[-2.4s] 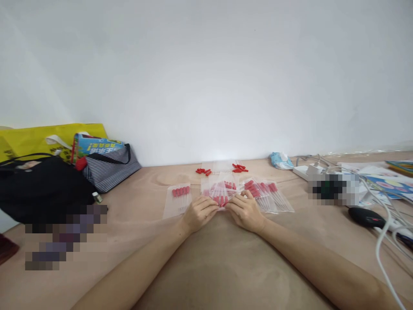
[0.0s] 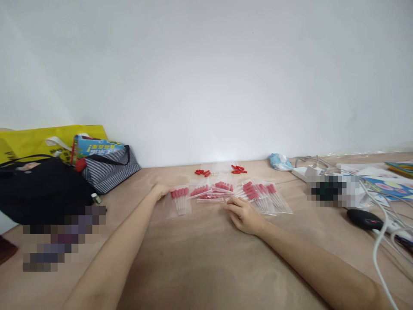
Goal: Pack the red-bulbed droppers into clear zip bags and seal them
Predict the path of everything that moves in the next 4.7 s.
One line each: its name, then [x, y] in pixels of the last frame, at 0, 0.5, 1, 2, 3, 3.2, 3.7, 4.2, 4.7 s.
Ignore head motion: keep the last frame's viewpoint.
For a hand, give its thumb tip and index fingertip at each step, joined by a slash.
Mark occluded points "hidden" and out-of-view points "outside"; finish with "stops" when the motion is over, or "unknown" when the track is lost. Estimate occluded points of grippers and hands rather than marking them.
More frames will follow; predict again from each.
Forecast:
clear zip bag of red droppers: hidden [167, 173] [219, 193] [217, 198] stops
right hand: [232, 213]/[221, 210] [231, 211]/[223, 209] [233, 204]/[232, 194] [232, 208]/[232, 210] [231, 213]/[229, 214] [230, 210]/[229, 213] [225, 211]/[223, 213] stops

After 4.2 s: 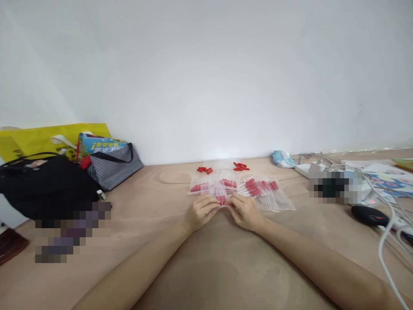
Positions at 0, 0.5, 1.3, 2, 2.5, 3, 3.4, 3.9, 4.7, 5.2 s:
clear zip bag of red droppers: [219, 194] [220, 193] [220, 193] [219, 194] [219, 191] [218, 191] [215, 192] [216, 193] [220, 209] [219, 207]
left hand: [219, 209]/[222, 209] [218, 208]/[222, 208] [213, 206]/[216, 206] [214, 208]/[217, 208] [210, 204]/[213, 203] [208, 201]/[212, 200] [219, 205]/[220, 205] [216, 206]/[217, 207] [214, 225]/[216, 227] [215, 221]/[217, 227]
right hand: [228, 206]/[227, 208] [230, 205]/[227, 208] [229, 204]/[227, 204] [229, 203]/[227, 204] [234, 198]/[233, 201] [232, 201]/[229, 203] [225, 204]/[225, 204] [224, 204]/[223, 207] [233, 224]/[234, 226] [227, 222]/[230, 224]

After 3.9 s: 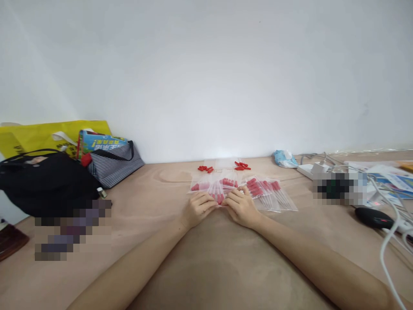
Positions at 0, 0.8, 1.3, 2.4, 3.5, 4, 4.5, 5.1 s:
clear zip bag of red droppers: [217, 192] [221, 211] [220, 209] [219, 210] [189, 183] [181, 184] stops
clear zip bag of red droppers: [255, 189] [255, 189] [255, 189] [255, 189] [248, 191] [259, 186] [249, 167] [222, 196]
clear zip bag of red droppers: [229, 182] [229, 182] [229, 182] [229, 182] [229, 182] [229, 182] [242, 182] [241, 182]
left hand: [216, 206]/[218, 207] [214, 225]/[217, 227] [216, 221]/[217, 226] [213, 225]/[215, 229] [180, 187]/[176, 190] [212, 185]/[214, 179] [229, 192]/[228, 182] [209, 219]/[216, 207]
right hand: [225, 203]/[224, 206] [233, 224]/[235, 226] [228, 222]/[231, 224] [229, 223]/[235, 224] [254, 181]/[257, 185] [265, 174]/[268, 176] [260, 166]/[258, 164] [232, 211]/[230, 205]

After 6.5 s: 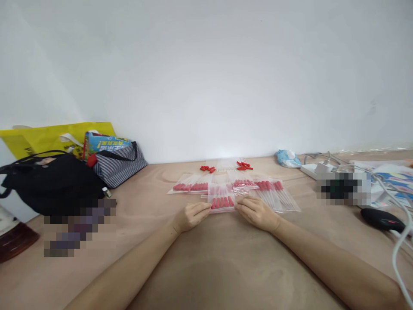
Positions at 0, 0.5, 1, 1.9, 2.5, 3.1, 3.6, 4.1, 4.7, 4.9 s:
clear zip bag of red droppers: [221, 197] [221, 197] [218, 197] [220, 198] [214, 197] [215, 184] [210, 184] stops
clear zip bag of red droppers: [267, 195] [267, 195] [267, 195] [267, 195] [267, 195] [263, 194] [266, 176] [229, 211] [226, 192] [226, 190]
left hand: [207, 213]/[212, 211] [209, 211]/[213, 211] [224, 210]/[226, 212] [209, 210]/[209, 212] [213, 204]/[212, 199] [214, 190]/[214, 185] [213, 202]/[216, 198] [220, 193]/[219, 188] [219, 202]/[221, 196] [217, 202]/[220, 197]
right hand: [239, 210]/[234, 210] [237, 207]/[235, 210] [232, 209]/[233, 211] [233, 209]/[233, 213] [232, 207]/[233, 207] [261, 184]/[268, 187] [268, 167]/[272, 166] [229, 197]/[227, 191] [238, 199]/[230, 194] [239, 198]/[236, 198]

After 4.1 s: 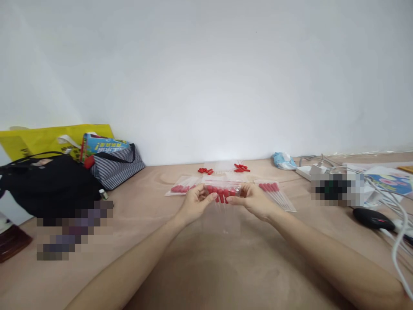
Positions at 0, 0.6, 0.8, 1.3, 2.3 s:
clear zip bag of red droppers: [225, 208] [223, 192] stops
left hand: [218, 194]/[217, 190] [217, 204]/[219, 198] [215, 204]/[218, 199] [210, 203]/[216, 202] [222, 203]/[224, 204]
right hand: [227, 198]/[225, 192] [236, 201]/[228, 196] [237, 200]/[234, 200] [237, 199]/[236, 202] [233, 201]/[233, 204]

